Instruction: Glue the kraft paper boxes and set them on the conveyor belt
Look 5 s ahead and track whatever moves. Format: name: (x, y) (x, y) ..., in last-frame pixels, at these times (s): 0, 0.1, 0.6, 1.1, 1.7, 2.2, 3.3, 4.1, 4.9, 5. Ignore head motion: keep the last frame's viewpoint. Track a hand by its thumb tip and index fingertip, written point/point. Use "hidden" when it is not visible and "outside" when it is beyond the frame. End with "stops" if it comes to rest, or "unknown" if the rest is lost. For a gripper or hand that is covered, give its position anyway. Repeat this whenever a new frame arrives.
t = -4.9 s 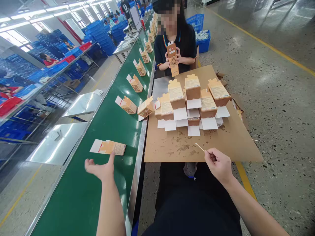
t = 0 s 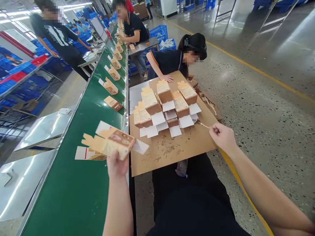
thin wooden glue stick: (205, 126) (203, 122) (198, 117) (179, 152) (177, 150) (185, 154) (203, 145) (197, 119) (166, 163) (169, 160)
kraft paper box: (114, 142) (129, 151) (149, 149) (145, 149) (151, 150) (129, 159) (102, 136) stops
kraft paper box: (151, 100) (151, 100) (151, 100) (151, 100) (151, 100) (151, 100) (151, 101) (137, 146) (143, 150) (144, 150)
left hand: (118, 148)/(116, 138) (130, 157)/(125, 146) (157, 155)/(145, 148) (153, 152)/(140, 147) (161, 155)/(145, 152) (148, 156)/(133, 154) (144, 97)/(143, 105) (139, 152)/(135, 141) (150, 153)/(142, 148) (151, 153)/(142, 148)
right hand: (209, 128)/(215, 135) (207, 124)/(213, 129) (198, 120)/(200, 122) (185, 154)/(188, 161) (182, 153)/(186, 160) (188, 155)/(192, 163) (207, 147)/(211, 156) (198, 122)/(200, 124) (170, 163)/(174, 169) (172, 160)/(176, 167)

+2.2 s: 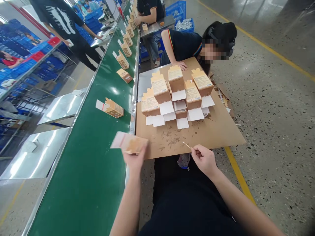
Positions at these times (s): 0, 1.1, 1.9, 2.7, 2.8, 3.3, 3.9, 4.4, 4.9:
thin wooden glue stick: (188, 146) (209, 140) (206, 112) (168, 152) (171, 150) (183, 144) (184, 141) (195, 139) (200, 141)
kraft paper box: (133, 144) (108, 119) stops
kraft paper box: (160, 88) (160, 87) (142, 133) (148, 137) (148, 137) (156, 142) (107, 149) (99, 147) (99, 147)
left hand: (151, 144)/(138, 140) (152, 84)/(150, 91) (143, 138)/(140, 128) (154, 141)/(146, 135) (154, 141)/(146, 136) (164, 149)/(150, 145) (125, 147)/(108, 151) (111, 157)/(94, 165) (146, 104)/(143, 106)
right hand: (191, 148)/(194, 156) (213, 143)/(215, 152) (206, 116)/(208, 118) (172, 153)/(175, 159) (175, 151)/(177, 157) (188, 146)/(190, 153) (188, 143)/(192, 151) (198, 141)/(201, 149) (205, 144)/(208, 153)

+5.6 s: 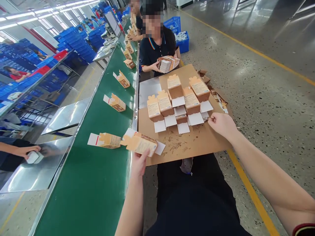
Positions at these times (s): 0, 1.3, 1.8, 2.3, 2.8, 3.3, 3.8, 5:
thin wooden glue stick: (209, 117) (172, 146) (183, 148) (191, 146) (203, 149) (217, 148) (210, 122) (172, 152)
kraft paper box: (141, 144) (149, 141) (155, 143) (103, 159) (107, 147) stops
kraft paper box: (154, 108) (154, 108) (154, 108) (154, 108) (154, 108) (141, 116) (144, 142) (153, 140)
left hand: (147, 148)/(140, 140) (160, 147)/(150, 141) (163, 149)/(149, 144) (115, 155)/(97, 163) (130, 129)/(130, 128) (142, 118)/(141, 116) (147, 145)/(139, 136) (160, 144)/(151, 137)
right hand: (210, 120)/(213, 123) (177, 149)/(181, 154) (187, 151)/(192, 158) (196, 148)/(201, 156) (207, 151)/(210, 160) (224, 152)/(222, 160) (214, 125)/(219, 131) (175, 154)/(177, 159)

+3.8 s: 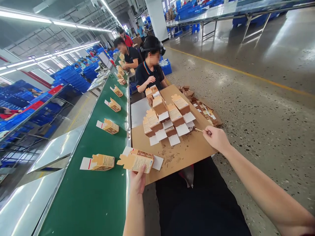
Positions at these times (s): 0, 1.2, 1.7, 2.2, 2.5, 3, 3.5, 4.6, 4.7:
thin wooden glue stick: (199, 130) (170, 167) (181, 158) (186, 164) (188, 162) (203, 158) (200, 133) (171, 168) (171, 167)
kraft paper box: (138, 161) (147, 156) (152, 158) (132, 161) (99, 178) (111, 122) stops
kraft paper box: (148, 127) (148, 127) (148, 127) (148, 127) (148, 127) (148, 127) hidden (148, 153) (147, 152)
left hand: (143, 164)/(135, 156) (157, 160)/(147, 155) (164, 164)/(150, 159) (143, 166)/(126, 166) (113, 175)/(91, 186) (129, 141)/(128, 141) unknown
right hand: (203, 132)/(208, 137) (173, 168)/(176, 174) (186, 161)/(190, 168) (191, 165)/(197, 174) (193, 163)/(199, 172) (207, 160)/(213, 169) (204, 135)/(210, 141) (176, 169)/(179, 175) (175, 167)/(178, 174)

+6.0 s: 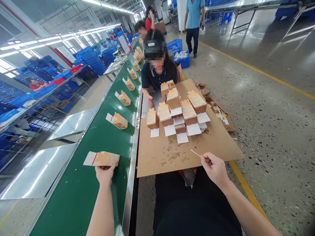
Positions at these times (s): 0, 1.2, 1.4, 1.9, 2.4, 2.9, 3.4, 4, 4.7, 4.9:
thin wooden glue stick: (196, 153) (215, 132) (207, 128) (212, 128) (173, 160) (189, 155) (194, 156) (216, 159) (218, 139) (207, 130)
kraft paper box: (106, 159) (122, 112) stops
kraft paper box: (153, 119) (141, 139) (140, 147) (150, 143) (154, 143) (161, 149) (127, 154) (119, 118) stops
kraft paper box: hidden (154, 80) (154, 80) (154, 80) (154, 80) (154, 80) (154, 80) (154, 80) (143, 124) (138, 145)
left hand: (117, 158)/(102, 162) (146, 150)/(143, 142) (148, 151)/(143, 141) (155, 149)/(151, 144) (160, 150)/(155, 146) (168, 159)/(158, 149) (140, 156)/(127, 154) (127, 151)/(117, 150) unknown
right hand: (200, 156)/(205, 164) (219, 135)/(226, 142) (209, 130)/(212, 133) (215, 133)/(219, 140) (177, 161)/(179, 167) (194, 158)/(197, 166) (197, 159)/(202, 167) (221, 162)/(224, 172) (222, 143)/(227, 152) (210, 131)/(214, 135)

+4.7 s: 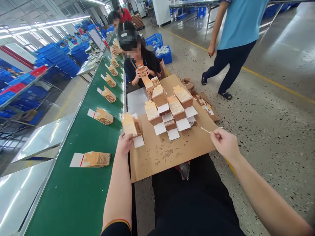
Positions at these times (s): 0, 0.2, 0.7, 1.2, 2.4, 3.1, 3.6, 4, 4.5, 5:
thin wooden glue stick: (206, 130) (195, 123) (204, 119) (168, 162) (191, 146) (206, 149) (214, 143) (197, 121) (200, 126) (170, 159)
kraft paper box: (129, 127) (126, 151) (138, 151) (142, 150) (93, 172) (95, 154) stops
kraft paper box: (143, 72) (143, 72) (143, 72) (143, 72) (143, 72) (143, 72) (139, 134) (137, 150) (142, 147) (143, 146)
right hand: (210, 133)/(215, 141) (198, 124)/(202, 127) (206, 123)/(210, 128) (171, 163)/(175, 169) (195, 148)/(200, 156) (212, 151)/(215, 161) (219, 145)/(222, 155) (199, 122)/(202, 125) (202, 129)/(207, 136) (174, 159)/(178, 164)

